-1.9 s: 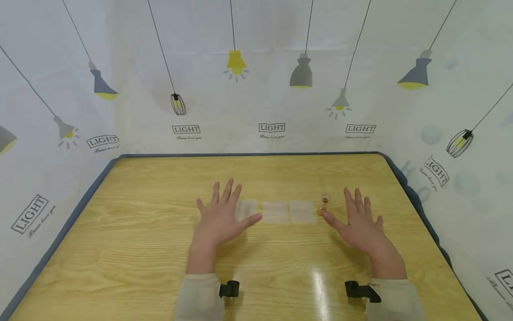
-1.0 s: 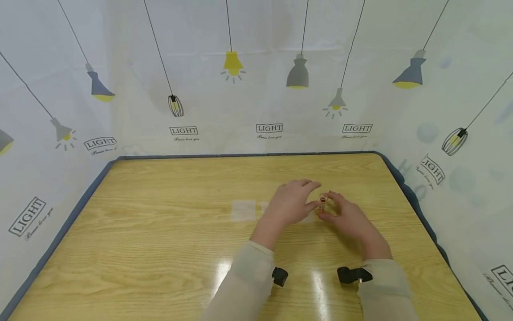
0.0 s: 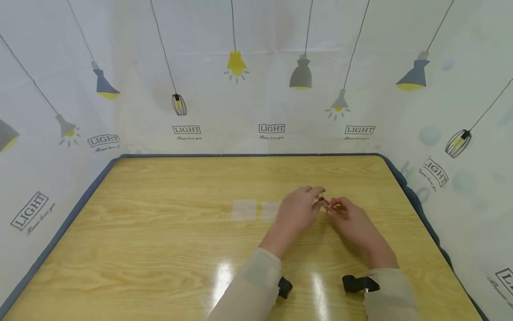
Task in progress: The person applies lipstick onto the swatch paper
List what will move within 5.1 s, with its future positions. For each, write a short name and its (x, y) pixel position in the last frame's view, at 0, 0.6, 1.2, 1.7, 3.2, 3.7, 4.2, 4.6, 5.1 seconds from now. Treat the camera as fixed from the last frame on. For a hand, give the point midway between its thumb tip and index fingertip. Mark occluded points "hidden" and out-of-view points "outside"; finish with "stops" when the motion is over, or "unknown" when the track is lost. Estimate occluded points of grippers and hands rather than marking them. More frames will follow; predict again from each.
red lipstick in a metallic tube: (330, 205) (312, 203) (290, 212) (289, 212) (288, 213) (312, 206) stops
clear lipstick cap: (322, 200) (297, 197) (275, 210) (274, 209) (271, 212) (237, 201) (216, 203) stops
left hand: (322, 194) (300, 194) (281, 207) (278, 206) (272, 209) (238, 197) (225, 198) (223, 202) (221, 201)
right hand: (323, 203) (307, 202) (287, 214) (285, 213) (284, 214) (308, 205) stops

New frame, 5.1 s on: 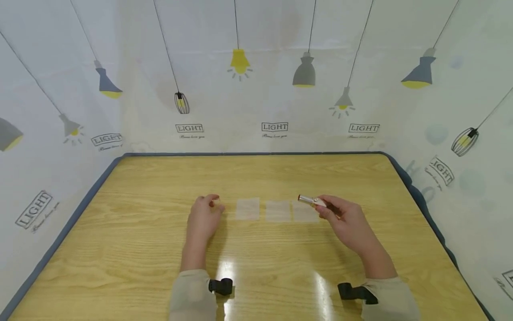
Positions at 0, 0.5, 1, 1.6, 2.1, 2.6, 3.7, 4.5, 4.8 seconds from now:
red lipstick in a metallic tube: (318, 203) (318, 203) (318, 203) (305, 199) (291, 202) stops
left hand: (224, 200) (223, 198) (223, 194) (266, 190) (280, 194) (282, 196) stops
right hand: (314, 202) (314, 201) (313, 202) (301, 199) (290, 203) stops

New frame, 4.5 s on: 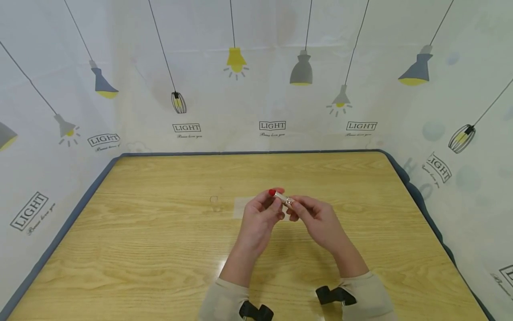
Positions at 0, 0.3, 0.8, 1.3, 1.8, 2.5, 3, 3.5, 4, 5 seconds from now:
red lipstick in a metallic tube: (286, 201) (286, 201) (287, 198) (287, 198) (291, 196) (314, 201) (316, 205) (311, 209) stops
left hand: (283, 194) (283, 194) (284, 192) (285, 192) (287, 193) (291, 204) stops
right hand: (288, 201) (288, 202) (291, 198) (291, 198) (295, 196) (309, 199) (312, 204) (307, 207) stops

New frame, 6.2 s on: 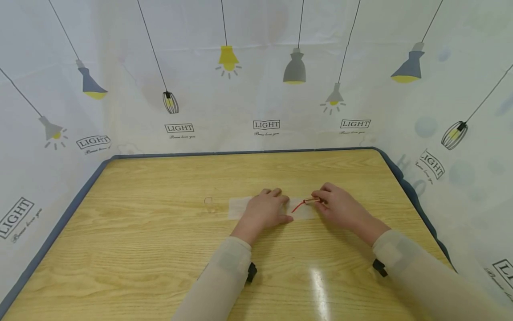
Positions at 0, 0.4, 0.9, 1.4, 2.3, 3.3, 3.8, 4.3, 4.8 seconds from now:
red lipstick in a metallic tube: (316, 201) (317, 199) (319, 196) (306, 193) (274, 208) (273, 210) (272, 211) (270, 212) (274, 207)
left hand: (290, 205) (290, 205) (289, 203) (276, 202) (266, 206) unknown
right hand: (311, 198) (313, 199) (316, 196) (303, 193) (272, 207) (270, 209) (269, 210) (268, 212) (271, 207)

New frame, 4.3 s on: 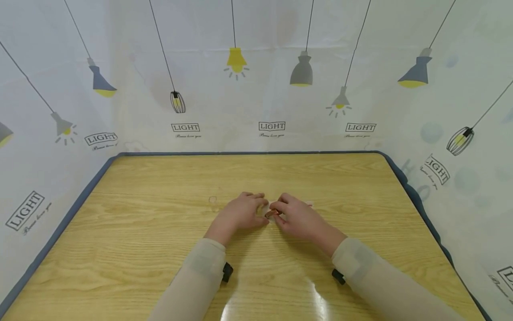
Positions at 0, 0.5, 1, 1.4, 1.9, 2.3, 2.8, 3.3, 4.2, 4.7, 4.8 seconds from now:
red lipstick in a metallic tube: (274, 212) (278, 208) (287, 203) (290, 202) (292, 198) (293, 196) (294, 195) (289, 195) (273, 201) (266, 205) (265, 206)
right hand: (272, 212) (275, 207) (283, 202) (286, 201) (289, 198) (291, 195) (291, 195) (288, 195) (272, 201) (265, 205) (264, 205)

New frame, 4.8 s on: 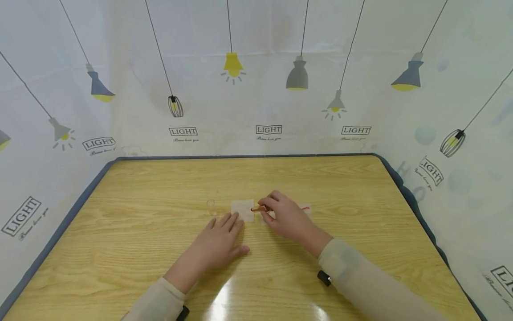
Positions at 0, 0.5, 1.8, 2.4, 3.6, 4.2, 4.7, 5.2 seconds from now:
red lipstick in a metallic tube: (262, 209) (254, 214) (241, 220) (243, 217) (257, 207) (266, 200) (271, 200) (270, 201)
left hand: (247, 230) (244, 233) (244, 233) (244, 234) (244, 233) (243, 229) (242, 224) (254, 208)
right hand: (261, 208) (253, 213) (240, 218) (243, 215) (258, 205) (264, 196) (269, 196) (272, 198)

